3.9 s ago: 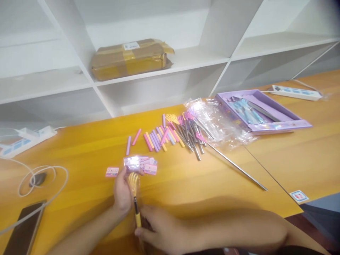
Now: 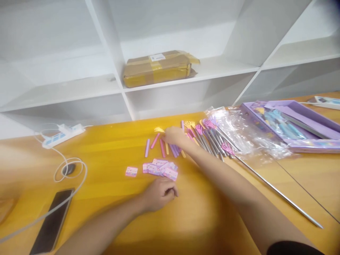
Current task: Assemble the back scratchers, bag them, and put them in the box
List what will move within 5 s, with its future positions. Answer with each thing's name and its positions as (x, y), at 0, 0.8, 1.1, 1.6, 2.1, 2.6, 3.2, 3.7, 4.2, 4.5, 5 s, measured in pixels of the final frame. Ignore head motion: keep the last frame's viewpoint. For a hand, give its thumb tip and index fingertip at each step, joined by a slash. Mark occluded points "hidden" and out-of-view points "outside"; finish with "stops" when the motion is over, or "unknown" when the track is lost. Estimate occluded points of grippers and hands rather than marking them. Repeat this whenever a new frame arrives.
telescopic back scratcher with yellow claw: (175, 137) (192, 118) (251, 101) (259, 130) (248, 128) (238, 129) (212, 107) (191, 122) (188, 125) (182, 127) (169, 135)
yellow handle sleeve: (167, 147) (165, 124) (146, 127) (164, 148) (161, 143) (162, 152) (142, 138) (130, 142) (132, 143) (131, 143) (140, 146)
left hand: (171, 192)/(177, 198) (171, 128)/(173, 130) (151, 129)/(154, 124) (168, 150)/(174, 148) (166, 147)/(174, 141) (170, 158)/(186, 143) (148, 142)/(158, 128) (141, 138)/(141, 135) (139, 136)/(141, 138) (137, 135)/(140, 138) (149, 140)/(151, 142)
right hand: (163, 139)/(167, 135) (176, 111)/(180, 124) (283, 52)/(256, 98) (333, 91)/(280, 130) (314, 89)/(268, 129) (295, 83)/(250, 126) (267, 75)/(258, 76) (252, 88)/(231, 107) (238, 96)/(228, 110) (227, 102)/(223, 116) (202, 116)/(200, 127)

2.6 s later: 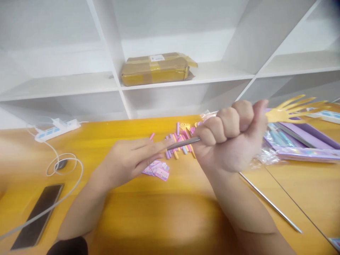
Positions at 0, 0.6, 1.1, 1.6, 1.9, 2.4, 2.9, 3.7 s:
telescopic back scratcher with yellow claw: (220, 132) (198, 110) (179, 123) (176, 126) (170, 128) (158, 135) (161, 140) (148, 133)
yellow handle sleeve: (151, 151) (131, 136) (120, 139) (122, 141) (121, 141) (129, 144) (132, 147) (131, 136)
left hand: (158, 157)/(173, 143) (138, 141)/(147, 127) (131, 136)/(131, 134) (129, 134)/(131, 136) (127, 133)/(130, 136) (139, 139)/(141, 140) (142, 139)/(145, 142) (140, 139)/(138, 137)
right hand: (270, 92)/(233, 130) (248, 83)/(242, 83) (236, 94)/(218, 111) (223, 101)/(214, 114) (212, 106)/(209, 119) (189, 118)/(188, 129) unknown

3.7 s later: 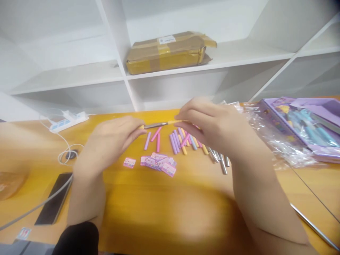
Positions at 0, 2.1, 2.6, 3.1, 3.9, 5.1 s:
telescopic back scratcher with yellow claw: (154, 125) (198, 78) (186, 85) (170, 93) (149, 119) (168, 96)
yellow handle sleeve: (135, 129) (52, 97) (75, 103) (101, 108) (110, 121) hidden
left hand: (145, 133)/(142, 130) (83, 102)/(61, 100) unknown

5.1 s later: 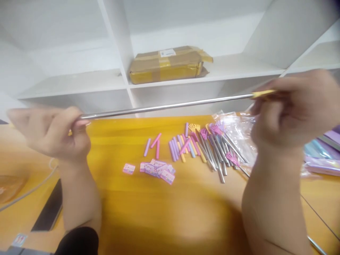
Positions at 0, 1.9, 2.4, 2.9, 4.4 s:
telescopic back scratcher with yellow claw: (167, 107) (192, 92) (177, 108) (157, 128) (148, 132)
yellow handle sleeve: hidden hidden hidden (102, 137) (108, 131)
left hand: (85, 123)/(80, 117) (81, 111)/(77, 109) unknown

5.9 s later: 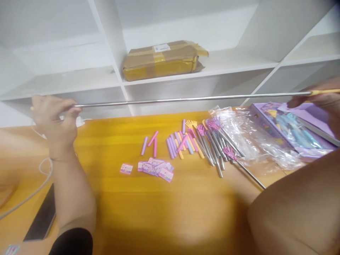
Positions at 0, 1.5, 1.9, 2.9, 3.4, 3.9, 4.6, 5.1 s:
telescopic back scratcher with yellow claw: (189, 99) (192, 95) (149, 138) (135, 131) (134, 131) (127, 130) (148, 130) (158, 143)
yellow handle sleeve: (45, 108) (63, 113) (109, 134) hidden hidden hidden hidden (151, 168)
clear plastic bag: hidden hidden hidden hidden hidden (281, 125) (333, 43) (117, 93)
left hand: (83, 110)/(77, 108) (101, 112)/(98, 107) (150, 139)/(152, 135) (143, 129)/(135, 140) (141, 129)/(131, 140) (134, 128)/(122, 141) (158, 134)/(163, 124) (167, 134)/(170, 146)

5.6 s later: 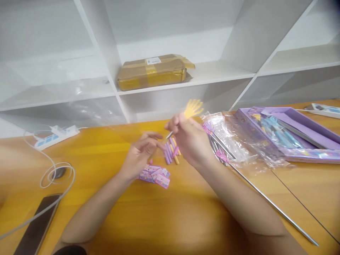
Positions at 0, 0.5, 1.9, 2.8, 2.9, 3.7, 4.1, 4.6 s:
telescopic back scratcher with yellow claw: (171, 133) (169, 147) (182, 149) (194, 133) (193, 134) (186, 142) (178, 147) (171, 137)
yellow handle sleeve: (158, 145) hidden (187, 125) (223, 129) (223, 130) hidden hidden hidden
clear plastic bag: (104, 117) (67, 177) (117, 147) (119, 144) (118, 145) (126, 146) (131, 149) (114, 137)
left hand: (156, 142)/(164, 152) (129, 144)/(144, 147) (150, 162)/(148, 134) (148, 154)/(141, 132) (149, 154)/(142, 132) (152, 152)/(153, 130) (152, 147)/(152, 139) (126, 129)/(141, 126)
right hand: (174, 116)/(168, 129) (150, 163)/(155, 159) (169, 147)/(147, 144) (180, 140)/(187, 146) (178, 140)/(185, 146) (170, 144)/(165, 123) (161, 148)/(158, 125) (176, 139)/(193, 145)

